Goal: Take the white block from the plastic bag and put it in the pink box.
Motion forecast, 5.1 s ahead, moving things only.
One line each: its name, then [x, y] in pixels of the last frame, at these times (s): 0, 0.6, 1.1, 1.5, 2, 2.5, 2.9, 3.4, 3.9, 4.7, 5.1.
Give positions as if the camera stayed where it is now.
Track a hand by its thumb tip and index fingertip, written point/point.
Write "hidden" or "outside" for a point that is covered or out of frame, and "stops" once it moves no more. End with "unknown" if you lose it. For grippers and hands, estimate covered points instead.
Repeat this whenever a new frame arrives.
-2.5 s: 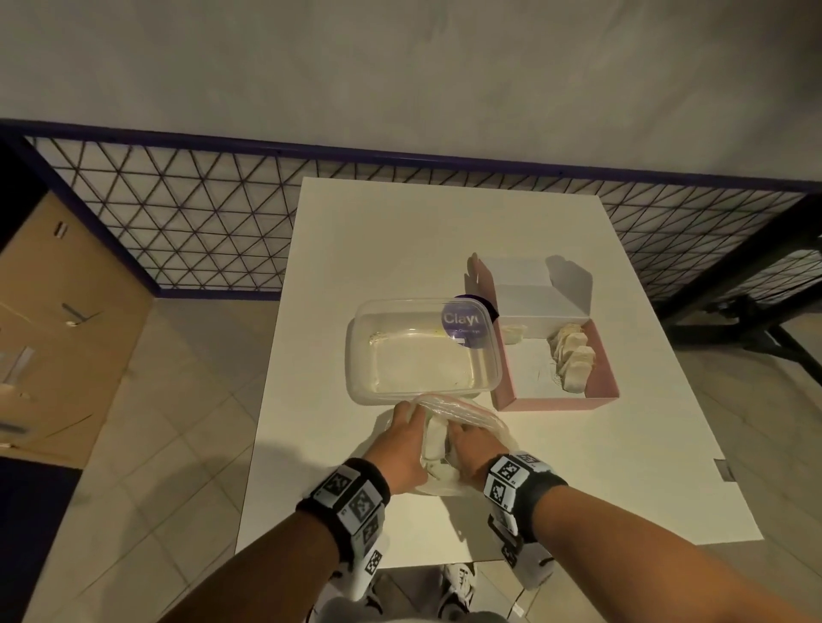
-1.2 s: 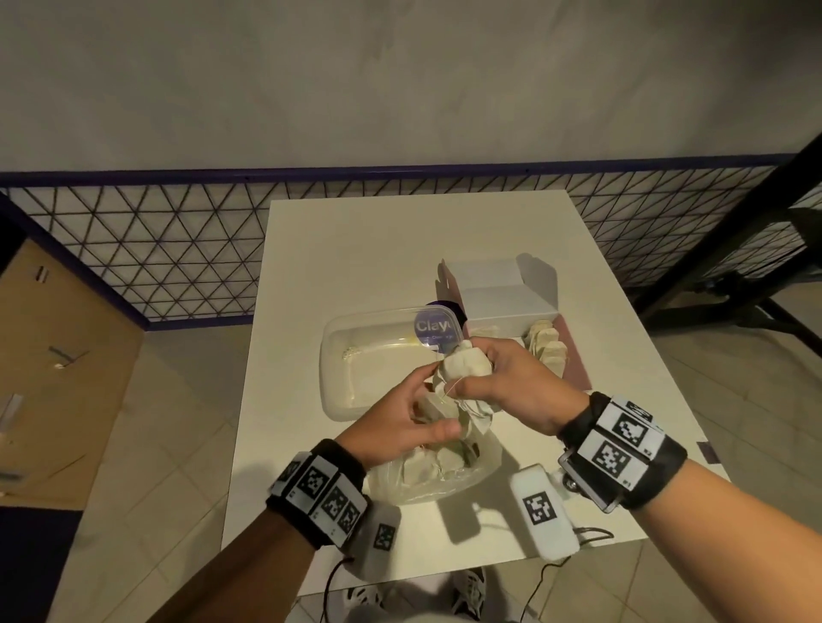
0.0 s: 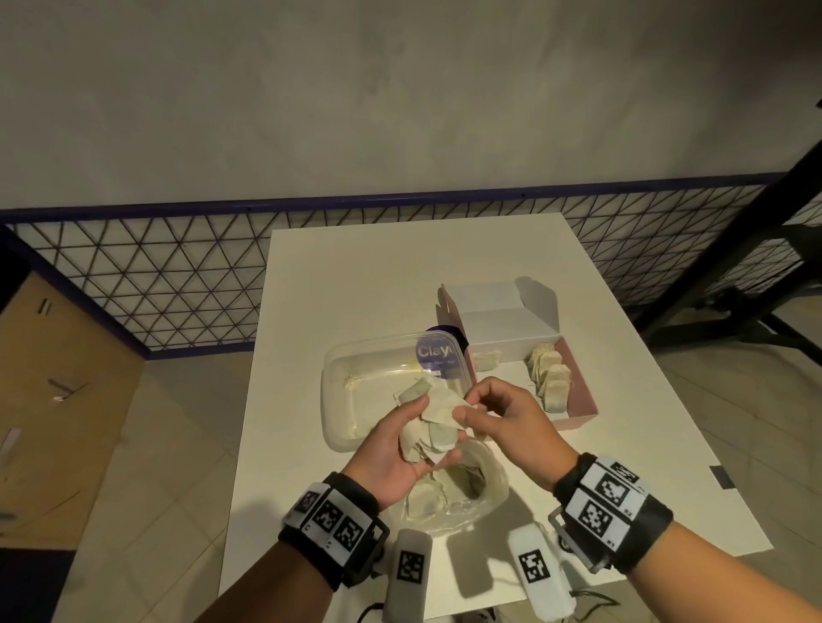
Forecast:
bunch of white blocks: [429, 421] [419, 426] [418, 423] [397, 408] [350, 395] [406, 392] [411, 391] [415, 386] [395, 392] [419, 404] [427, 404]
flat white block: [444, 406] [461, 411] [463, 425] [492, 430] [486, 446] [423, 439] [421, 431] [423, 433] [443, 433] [562, 398] [561, 400]
left hand: [434, 400]/[448, 398] [425, 408]/[440, 401] [440, 442]/[437, 408] [424, 429]/[417, 397] [374, 404]/[366, 390] [434, 401]/[430, 394] [413, 395]/[442, 398] [423, 394]/[438, 396] [397, 390]/[408, 377] [432, 399]/[432, 392] [433, 405]/[437, 392]
right hand: [455, 413]/[467, 408] [476, 417]/[466, 399] [474, 413]/[460, 389] [493, 419]/[485, 385] [488, 424]/[484, 417] [423, 427]/[422, 421] [425, 412]/[427, 402] [419, 412]/[423, 404] [459, 433]/[470, 431] [569, 397]/[571, 391] [564, 400]/[565, 391]

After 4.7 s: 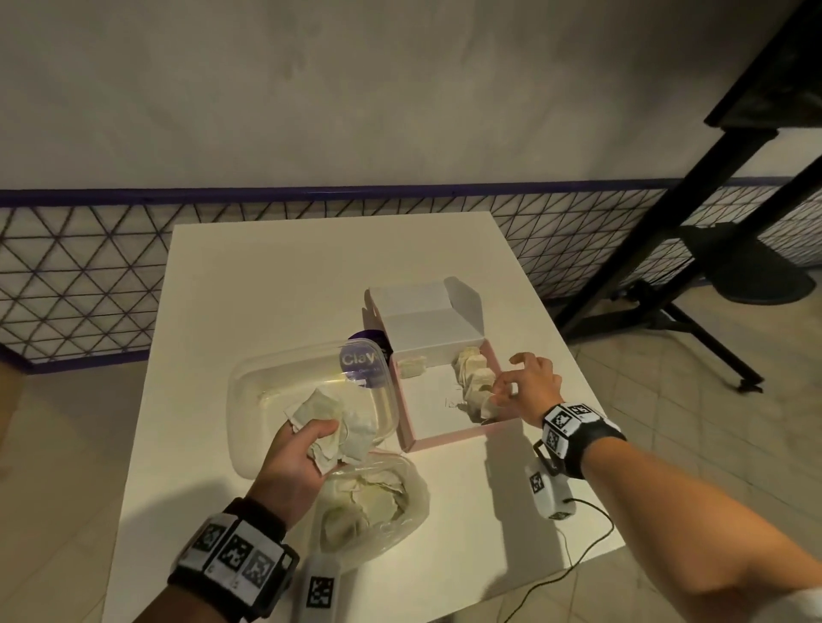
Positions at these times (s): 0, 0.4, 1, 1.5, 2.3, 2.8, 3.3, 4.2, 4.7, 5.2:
bunch of white blocks: [331, 428] [341, 426] [339, 429] [339, 431] [335, 429] [335, 431] [336, 432] [327, 432] [292, 458] [311, 465]
flat white block: [485, 403] [484, 402] [475, 403] [480, 399] [483, 401] [480, 404] [486, 415] [488, 423] stops
left hand: [344, 422]/[347, 411] [347, 426]/[352, 411] [345, 424]/[343, 414] [347, 432]/[343, 423] [347, 428]/[340, 425] [345, 428]/[337, 421] [345, 432]/[337, 428] [328, 423]/[338, 409] [311, 451]/[327, 431] [320, 446]/[330, 439]
right hand: [492, 402]/[494, 396] [488, 405]/[488, 395] [475, 408]/[468, 403] [493, 380]/[488, 383] [497, 395]/[490, 378] [481, 413]/[488, 415] [495, 442]/[501, 432] [439, 403]/[433, 383] [354, 451]/[361, 446] [372, 453]/[362, 434]

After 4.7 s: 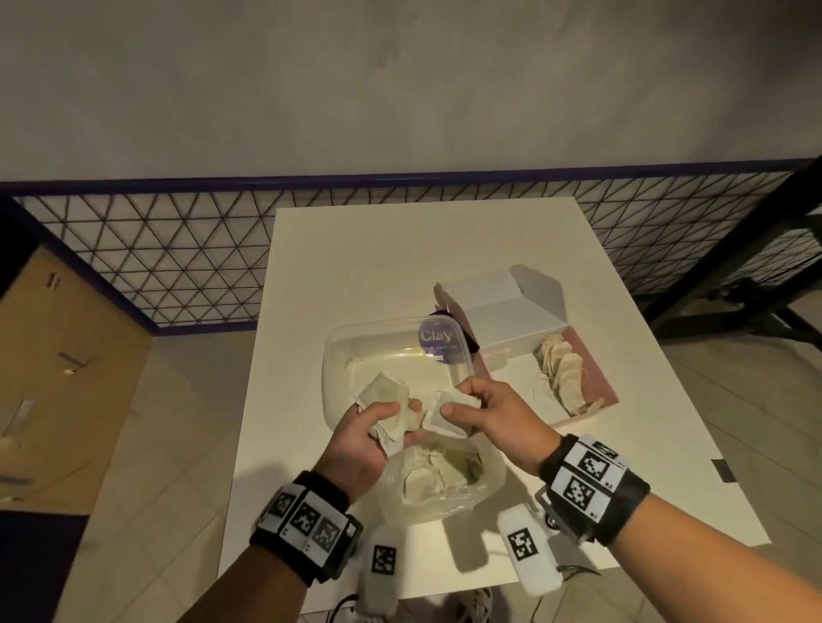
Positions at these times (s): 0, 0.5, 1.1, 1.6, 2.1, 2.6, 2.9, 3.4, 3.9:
bunch of white blocks: [388, 409] [404, 417] [424, 410] [344, 395] [432, 430] [445, 423] [430, 401] [438, 418] [436, 412]
small stack of white blocks: [450, 414] [462, 416] [466, 417] [476, 441] [470, 428] [476, 411] [477, 444] [464, 404] [503, 404]
left hand: [405, 404]/[418, 389] [414, 401]/[419, 398] [431, 407]/[434, 396] [358, 386]/[362, 378] [461, 422]/[469, 419] [454, 425]/[459, 407] [440, 401]/[444, 382] [465, 411]/[472, 392] [437, 415]/[458, 392]
right hand: [442, 410]/[448, 407] [464, 409]/[452, 393] [452, 404]/[446, 401] [469, 429]/[470, 424] [462, 414]/[462, 410] [483, 393]/[488, 396] [471, 422]/[473, 417] [463, 380]/[468, 375] [502, 378]/[505, 390]

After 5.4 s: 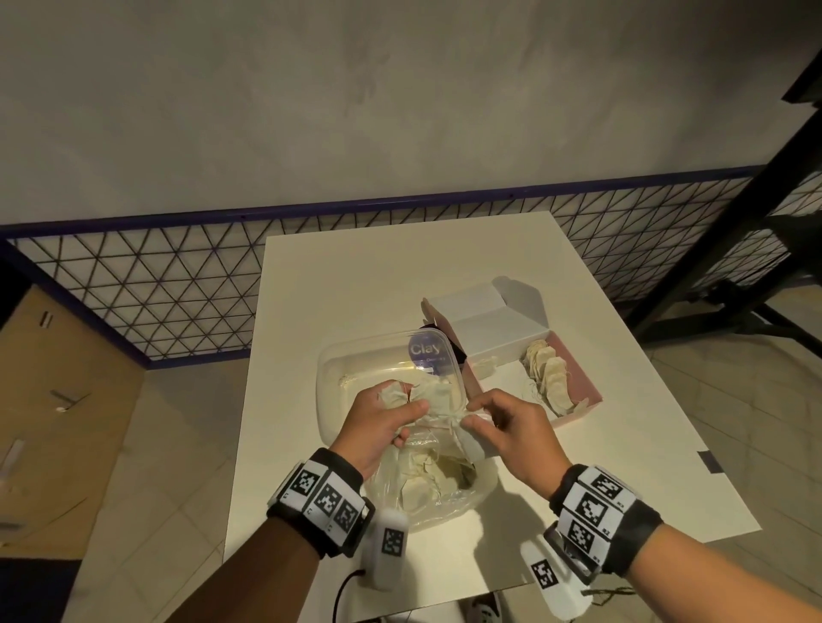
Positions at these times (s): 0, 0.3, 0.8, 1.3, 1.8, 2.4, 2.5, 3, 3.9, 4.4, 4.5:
bunch of white blocks: [419, 401] [421, 408] [423, 434] [405, 416] [407, 419] [408, 414] [408, 412] [411, 405] [386, 419] [400, 416] [401, 415]
small stack of white blocks: [475, 437] [465, 458] [464, 457] [470, 433] [451, 441] [464, 423] [461, 426] [440, 430] [446, 409] stops
left hand: [427, 402]/[422, 396] [428, 400]/[422, 404] [448, 433]/[453, 439] [416, 407]/[427, 395] [420, 416]/[436, 386] [407, 391]/[428, 381] [404, 379]/[421, 383] [397, 369]/[426, 366] [398, 388]/[395, 392] [433, 397]/[435, 396] [428, 393]/[433, 396]
right hand: [463, 422]/[468, 414] [447, 436]/[450, 431] [445, 444]/[436, 410] [458, 415]/[470, 407] [436, 422]/[447, 415] [455, 404]/[465, 400] [450, 408]/[460, 403] [423, 411]/[434, 404] [440, 399]/[449, 392] [451, 395]/[457, 393] [451, 401]/[458, 399]

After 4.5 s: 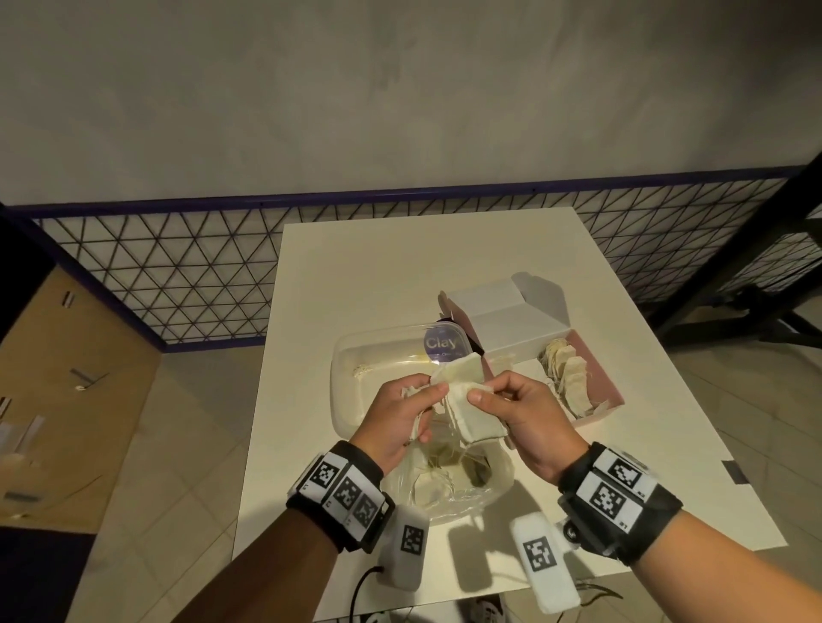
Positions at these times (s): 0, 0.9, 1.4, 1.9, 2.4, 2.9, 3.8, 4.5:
bunch of white blocks: [419, 409] [451, 421] [429, 415] [435, 392] [441, 393] [433, 397] [444, 371] [427, 435]
small stack of white blocks: [471, 403] [494, 448] [488, 453] [464, 452] [459, 442] [458, 449] [477, 436] [477, 413]
left hand: [448, 387]/[452, 391] [489, 421]/[483, 431] [445, 382]/[450, 395] [428, 347]/[429, 365] [435, 354]/[438, 369] [418, 358]/[422, 367] [440, 372]/[445, 376] [451, 389]/[469, 398]
right hand: [471, 396]/[478, 394] [478, 435]/[474, 408] [478, 449]/[476, 425] [447, 437]/[443, 390] [443, 417]/[443, 391] [443, 426]/[445, 390] [471, 412]/[470, 393] [477, 394]/[479, 395]

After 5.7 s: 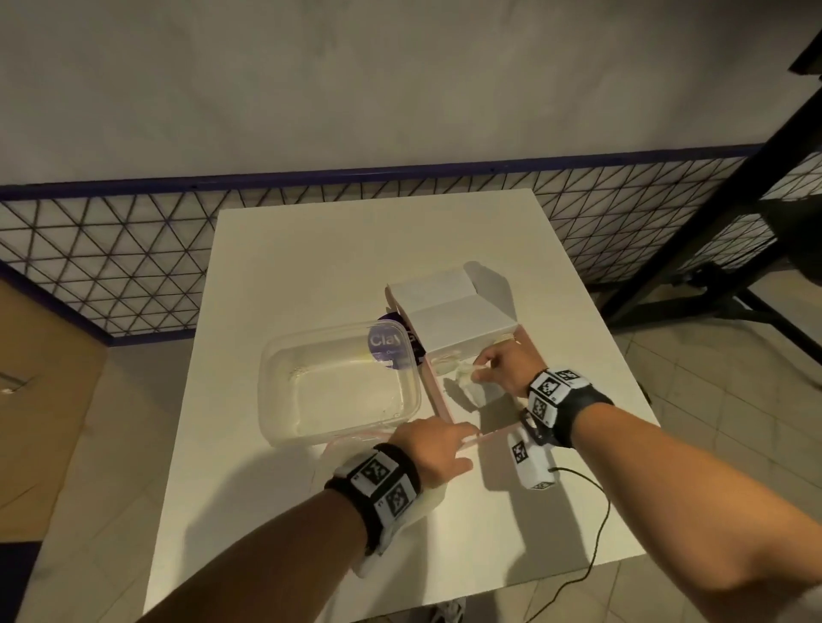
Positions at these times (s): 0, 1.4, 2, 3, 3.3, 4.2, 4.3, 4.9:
pink box with open lid: [470, 353] [472, 353] [471, 353] [464, 373] stops
small stack of white blocks: [475, 384] [450, 373] [442, 371] stops
flat white block: hidden hidden hidden [346, 456] [352, 465] [370, 454] [372, 457] [374, 459]
left hand: [469, 456]/[474, 427] [450, 433]/[449, 442] [444, 434]/[445, 441] [342, 396]/[384, 416] [349, 418]/[378, 411] [356, 459]/[357, 420] [354, 456]/[355, 425] [346, 441]/[349, 428]
right hand: [471, 379]/[474, 372] [461, 379]/[468, 382] [483, 392]/[481, 388] [345, 466]/[342, 417] [370, 442]/[372, 444] [385, 458]/[375, 418] [387, 460]/[377, 418] [385, 462]/[379, 463]

